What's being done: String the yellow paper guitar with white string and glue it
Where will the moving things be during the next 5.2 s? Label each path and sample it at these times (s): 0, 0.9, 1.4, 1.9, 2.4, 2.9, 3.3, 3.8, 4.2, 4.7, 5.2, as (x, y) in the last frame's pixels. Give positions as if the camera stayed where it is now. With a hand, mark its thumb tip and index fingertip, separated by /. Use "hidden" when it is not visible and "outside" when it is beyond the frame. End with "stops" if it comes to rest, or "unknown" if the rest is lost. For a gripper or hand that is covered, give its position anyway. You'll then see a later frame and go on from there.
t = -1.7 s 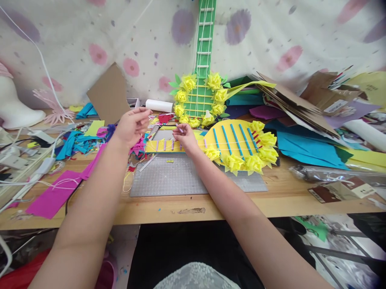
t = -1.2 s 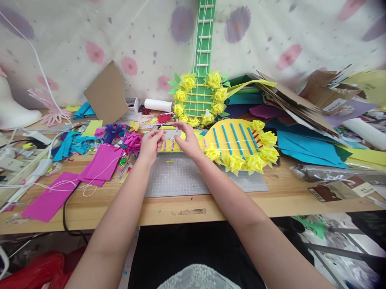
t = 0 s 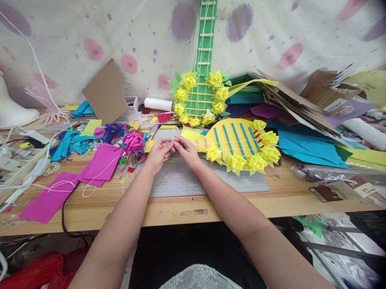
white string: (173, 140) (166, 143) (174, 142) (176, 142) (176, 140) (172, 140) (171, 140) (171, 142) (176, 142) (169, 142) (174, 140)
left hand: (176, 143)/(172, 142) (163, 133)/(158, 143) (177, 142)/(170, 146) (177, 143)/(176, 147) (173, 139)/(173, 144) (172, 139)/(173, 141) (171, 139)/(171, 144) (175, 141)/(173, 146) (177, 142)/(176, 148) (168, 136)/(168, 143) (176, 143)/(171, 150)
right hand: (174, 142)/(173, 146) (169, 148)/(169, 151) (178, 138)/(179, 140) (183, 137)/(184, 140) (179, 138)/(179, 139) (173, 142)/(177, 138) (173, 142)/(176, 140) (175, 146)/(175, 142) (181, 141)/(180, 140) (173, 148)/(170, 151) (177, 141)/(175, 144)

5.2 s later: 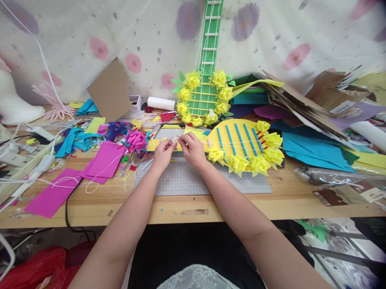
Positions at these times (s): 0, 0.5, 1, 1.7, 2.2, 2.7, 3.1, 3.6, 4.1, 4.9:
left hand: (178, 142)/(173, 149) (181, 148)/(180, 146) (179, 139)/(173, 140) (180, 145)/(178, 146) (180, 146)/(180, 146) (180, 145)/(179, 147) (177, 147)/(177, 145) (179, 146)/(178, 146) (178, 144)/(174, 146) (179, 142)/(174, 144)
right hand: (179, 141)/(178, 144) (181, 137)/(182, 140) (184, 137)/(183, 138) (183, 138)/(181, 141) (181, 139)/(180, 141) (180, 140)/(180, 143) (179, 140)/(180, 144) (178, 141)/(180, 144) (178, 148)/(174, 144) (178, 143)/(178, 144)

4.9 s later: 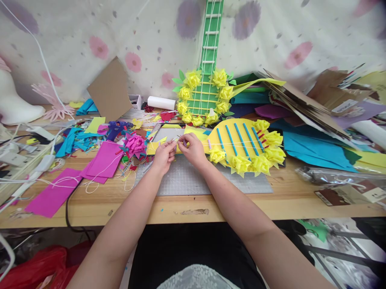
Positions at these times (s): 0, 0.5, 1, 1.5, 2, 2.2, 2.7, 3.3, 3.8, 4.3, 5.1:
white string: (177, 140) (176, 141) (176, 140) (179, 140) (178, 138) (178, 139) (178, 138) (177, 139) (177, 139) (177, 139) (185, 141)
left hand: (179, 141)/(175, 144) (176, 141)/(172, 143) (175, 139)/(175, 143) (178, 139)/(176, 143) (175, 137)/(173, 141) (173, 137)/(172, 141) (172, 138)/(174, 139) (172, 139)/(173, 140) (173, 141)/(175, 140) (173, 141)/(176, 140) (188, 146)/(189, 149)
right hand: (179, 142)/(179, 143) (177, 144)/(177, 144) (181, 141)/(179, 142) (182, 136)/(185, 132) (180, 135)/(186, 136) (180, 135)/(186, 136) (181, 135)/(188, 137) (179, 135)/(186, 138) (179, 138)/(185, 143) (180, 136)/(180, 138) (185, 133)/(186, 136)

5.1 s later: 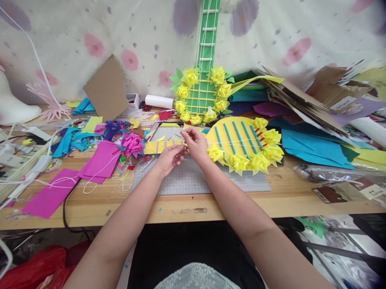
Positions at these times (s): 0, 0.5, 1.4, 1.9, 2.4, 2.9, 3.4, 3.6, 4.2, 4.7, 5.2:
left hand: (186, 146)/(186, 148) (186, 145)/(183, 147) (183, 143)/(181, 144) (177, 142)/(172, 144) (175, 142)/(174, 146) (176, 141)/(175, 143) (176, 138)/(168, 144) (175, 137)/(167, 144) (179, 142)/(175, 146) stops

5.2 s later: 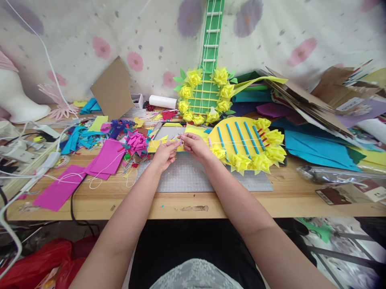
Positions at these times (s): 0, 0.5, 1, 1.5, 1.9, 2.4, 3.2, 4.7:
right hand: (179, 134)/(181, 138) (180, 133)/(184, 138) (178, 135)/(181, 139) (180, 132)/(181, 137) (180, 133)/(184, 138) (181, 132)/(184, 137) (181, 132)/(182, 136) (179, 140)/(184, 149)

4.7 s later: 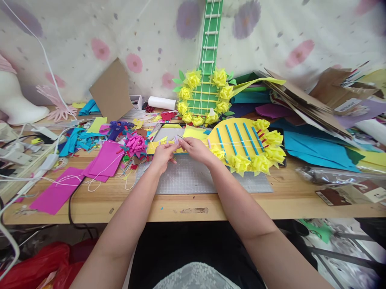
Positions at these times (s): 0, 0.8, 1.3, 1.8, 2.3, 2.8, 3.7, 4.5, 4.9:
white string: (179, 140) (176, 141) (176, 140) (178, 141) (178, 142) (177, 142) (172, 137) (172, 134) (181, 138)
small pink paper roll: (176, 140) (174, 143) (174, 144) (174, 141) (173, 142) (173, 143) (172, 138) (172, 129) (178, 137)
left hand: (181, 144)/(179, 148) (179, 139)/(176, 146) (177, 139)/(173, 144) (176, 141)/(177, 148) (178, 145)/(177, 150) (173, 148)/(178, 148) (172, 144)/(172, 143) (175, 137)/(175, 136) (180, 142)/(182, 142)
right hand: (178, 141)/(183, 150) (176, 144)/(181, 151) (178, 142)/(185, 147) (178, 141)/(187, 144) (179, 144)/(186, 146) (177, 144)/(184, 147) (172, 135)/(171, 141) (173, 131)/(181, 142) (180, 135)/(185, 140)

